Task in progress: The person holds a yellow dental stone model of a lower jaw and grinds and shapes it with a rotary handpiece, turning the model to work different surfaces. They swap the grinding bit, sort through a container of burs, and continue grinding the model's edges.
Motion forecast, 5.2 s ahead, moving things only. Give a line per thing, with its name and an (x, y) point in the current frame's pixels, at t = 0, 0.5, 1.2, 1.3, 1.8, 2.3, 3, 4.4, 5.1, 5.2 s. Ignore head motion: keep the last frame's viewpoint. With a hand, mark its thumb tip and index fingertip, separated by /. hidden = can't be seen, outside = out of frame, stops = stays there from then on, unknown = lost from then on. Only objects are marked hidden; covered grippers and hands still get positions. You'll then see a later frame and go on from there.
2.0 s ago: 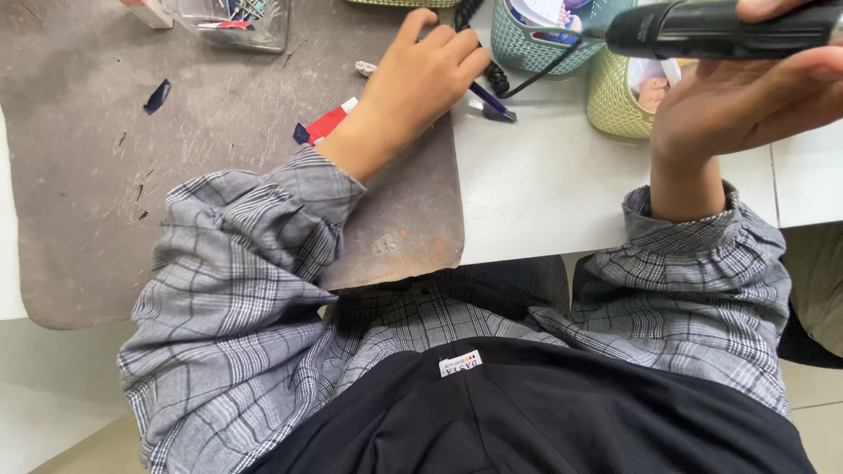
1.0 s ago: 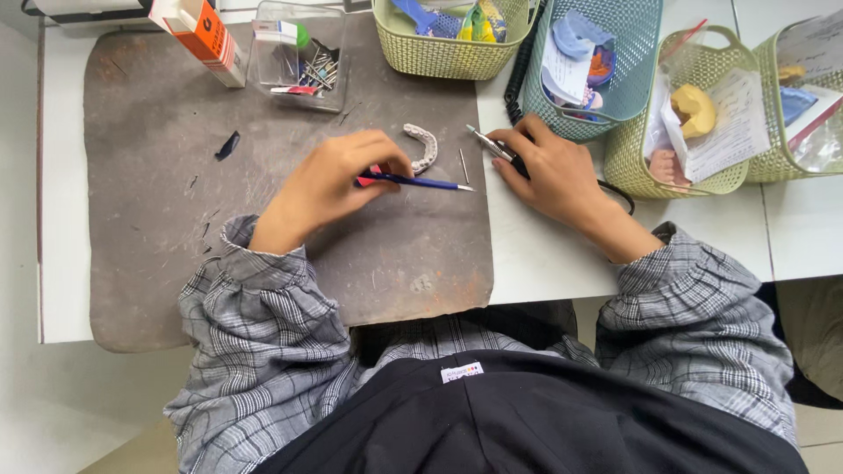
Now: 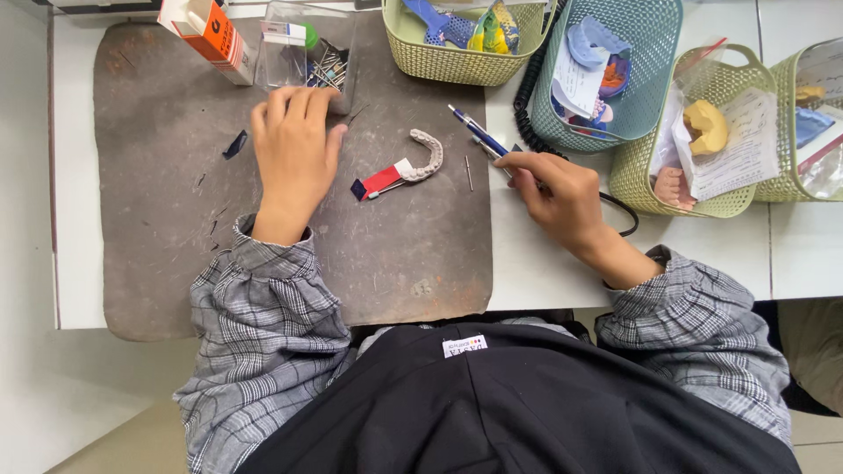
blue mechanical pencil: (485, 137) (460, 146) (460, 146) (460, 146) (460, 146) (460, 146) (459, 144) (449, 198) (452, 152) (455, 164)
clear plastic container of burs: (307, 61) (325, 119) (432, 205) (439, 208) (387, 124) (309, 82) (316, 96) stops
thin metal bur: (469, 172) (469, 172) (466, 182) (463, 194) hidden hidden hidden hidden hidden hidden
left hand: (343, 126)/(337, 93) (373, 145)/(370, 137) (454, 244)/(462, 247) (458, 249)/(465, 253) (416, 191)/(424, 182) (339, 117)/(348, 114) (419, 216)/(405, 207) (433, 211)/(426, 193) (422, 230)/(421, 165) (423, 241)/(427, 172)
right hand: (516, 168)/(505, 156) (471, 188)/(488, 177) (482, 168)/(494, 160) (475, 178)/(484, 171) (485, 169)/(486, 164) (466, 194)/(462, 187) (479, 170)/(474, 154) (475, 200)/(480, 181) (463, 166)/(475, 157) (459, 171)/(473, 164)

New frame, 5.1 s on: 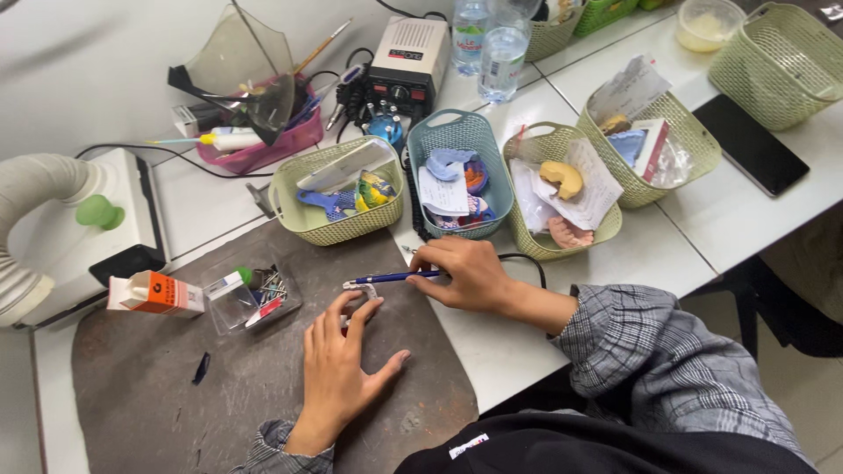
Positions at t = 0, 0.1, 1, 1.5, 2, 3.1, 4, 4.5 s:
blue mechanical pencil: (393, 276) (401, 284) (390, 293) (392, 290) (396, 286) (387, 304) stops
white dental arch model: (362, 292) (364, 303) (364, 310) (368, 308) (366, 302) (401, 287) (399, 287) (389, 296)
left hand: (403, 353)/(374, 298) (409, 362)/(382, 301) (375, 349)/(375, 316) (378, 350)/(378, 315) (386, 341)/(373, 298) (419, 321)/(406, 276) (405, 319)/(386, 283) (415, 324)/(384, 298)
right hand: (412, 281)/(418, 269) (410, 286)/(419, 275) (392, 306)/(388, 287) (392, 302)/(387, 285) (410, 287)/(398, 270) (439, 281)/(422, 270) (436, 292)/(426, 275) (431, 315)/(421, 293)

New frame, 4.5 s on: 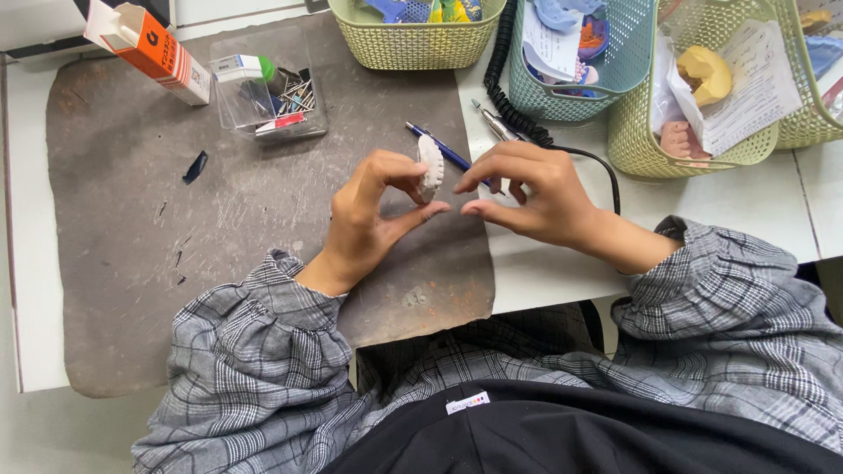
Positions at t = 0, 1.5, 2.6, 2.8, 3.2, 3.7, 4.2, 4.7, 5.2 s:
black rotary handpiece: (511, 138) (511, 138) (520, 159) (515, 154) (502, 194) (473, 191) (471, 200) (470, 202) (459, 192)
white dental arch model: (429, 166) (450, 199) (412, 153) (381, 142) (375, 149) stops
green-tipped grinding bur: (477, 104) (477, 104) (460, 127) (458, 111) (445, 97) (524, 85) (519, 90) (528, 104) (532, 108)
left hand: (442, 211)/(420, 168) (451, 215)/(445, 185) (405, 177)/(399, 154) (381, 161)/(376, 131) (439, 192)/(425, 183) (457, 209)/(481, 216) (465, 234)/(477, 220) (464, 237)/(468, 219) (447, 216)/(467, 214)
right hand: (464, 206)/(463, 178) (474, 191)/(473, 184) (495, 165)/(494, 130) (493, 158)/(490, 127) (494, 152)/(461, 143) (496, 155)/(484, 134) (482, 189)/(461, 152) (534, 113)/(494, 109) (544, 104)/(522, 109)

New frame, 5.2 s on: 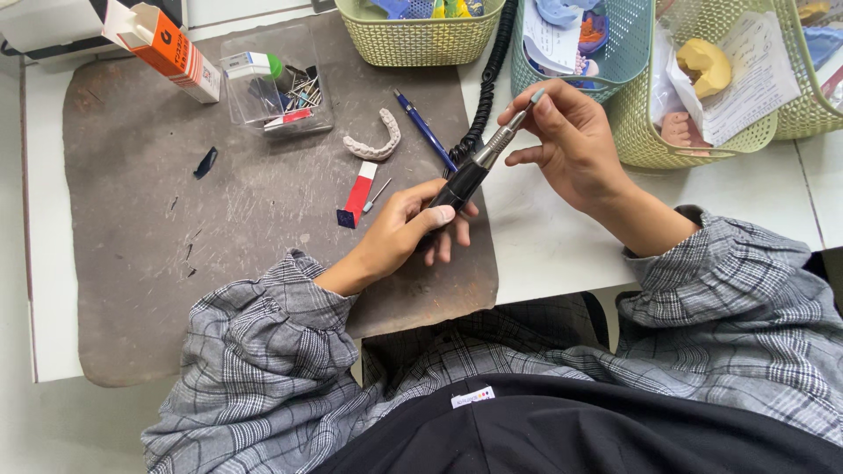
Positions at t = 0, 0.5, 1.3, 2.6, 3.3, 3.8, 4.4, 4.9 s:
black rotary handpiece: (462, 184) (453, 175) (432, 153) (475, 207) (420, 152) (449, 206) (442, 200) (442, 200)
blue mechanical pencil: (427, 134) (427, 134) (427, 134) (427, 134) (427, 134) (427, 134) (422, 89) (439, 74)
green-tipped grinding bur: (533, 101) (564, 79) (473, 172) stops
blue plastic basket: (582, 46) (582, 46) (582, 46) (582, 46) (582, 46) (577, 37) outside outside
left hand: (451, 212)/(470, 210) (435, 201)/(457, 205) (443, 190)/(442, 170) (469, 233)/(461, 198) (426, 175)/(431, 169) (444, 218)/(450, 183) (437, 198)/(437, 170) (394, 137)/(376, 104)
right hand: (546, 99)/(524, 105) (566, 84)/(557, 83) (479, 180)/(463, 162) (500, 206)/(472, 183) (571, 71)/(551, 68) (580, 52)/(568, 36) (481, 100)/(487, 88) (490, 62)/(498, 55)

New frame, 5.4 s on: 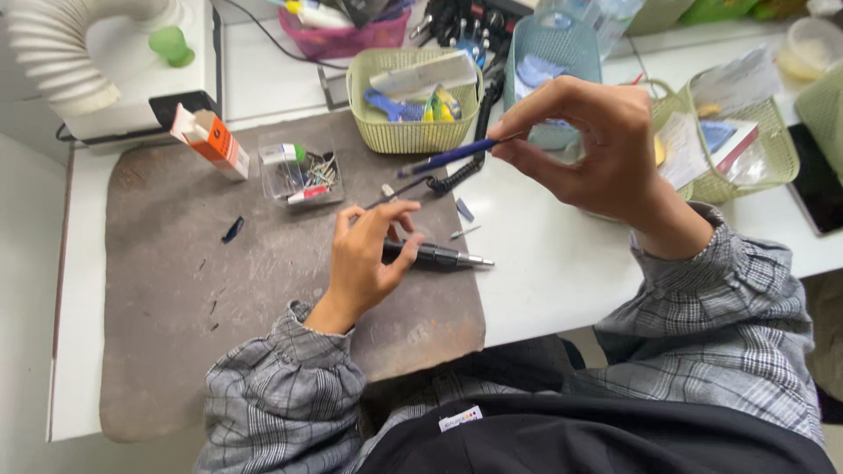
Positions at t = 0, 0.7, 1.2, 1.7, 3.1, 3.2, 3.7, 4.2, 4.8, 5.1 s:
black rotary handpiece: (435, 255) (435, 255) (435, 255) (430, 257) (577, 201) (559, 215) (465, 256) (463, 254) (472, 217) (444, 217)
clear plastic container of burs: (300, 171) (300, 171) (300, 171) (300, 171) (298, 168) (298, 166) (267, 110) (259, 103) (272, 86) (272, 86)
left hand: (420, 240)/(414, 210) (428, 264)/(431, 251) (423, 265)/(425, 255) (430, 277)/(427, 243) (351, 209)/(340, 191) (348, 207)/(334, 182) (322, 162)/(305, 115) (308, 124)/(288, 85) (442, 257)/(440, 213) (424, 257)/(428, 210)
right hand: (497, 142)/(505, 122) outside (429, 33)/(423, 26) (470, 265)/(466, 240) (656, 163)/(625, 176) (632, 178)/(606, 189) (496, 223)/(486, 232) (497, 218)/(485, 229) (513, 185)/(499, 192) (479, 196)/(473, 182)

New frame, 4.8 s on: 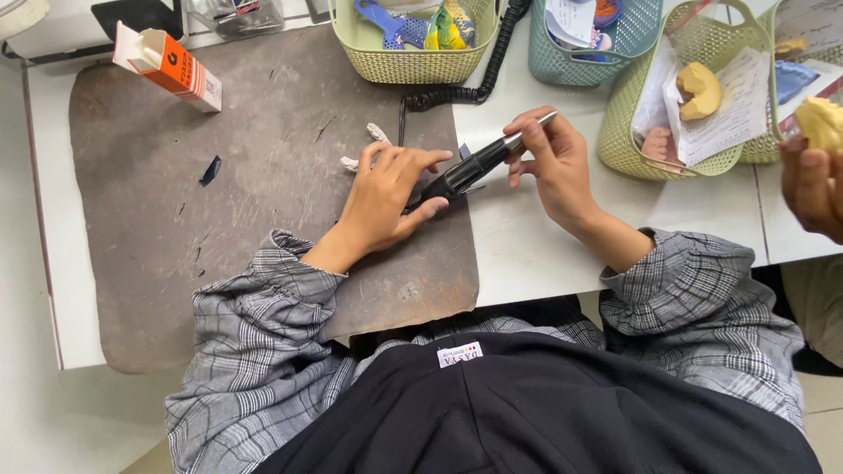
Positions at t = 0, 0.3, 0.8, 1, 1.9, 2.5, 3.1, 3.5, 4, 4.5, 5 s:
black rotary handpiece: (477, 166) (446, 162) (446, 166) (446, 166) (446, 166) (446, 166) (446, 166) (446, 166) (446, 166) (452, 159) (441, 135)
yellow dental stone jaw model: (821, 125) (821, 125) (821, 125) (821, 125) (685, 120) (702, 113) (553, 137) (459, 169) (451, 205) (447, 217) (443, 214)
left hand: (444, 203)/(444, 155) (426, 199)/(432, 149) (421, 197)/(434, 152) (420, 199)/(432, 154) (428, 205)/(433, 153) (431, 202)/(436, 151) (448, 191)/(443, 147) (460, 192)/(446, 150) (447, 226)/(439, 200) (437, 243)/(432, 212) (427, 171)/(427, 137)
right hand: (530, 124)/(514, 131) (490, 133)/(486, 115) (500, 187)/(498, 167) (556, 206)/(569, 197) (661, 148)/(711, 111) (689, 137)/(739, 87) (544, 154)/(597, 98) (452, 191)/(463, 144) (479, 153)/(477, 118) (495, 142)/(495, 125) (473, 124)/(452, 97)

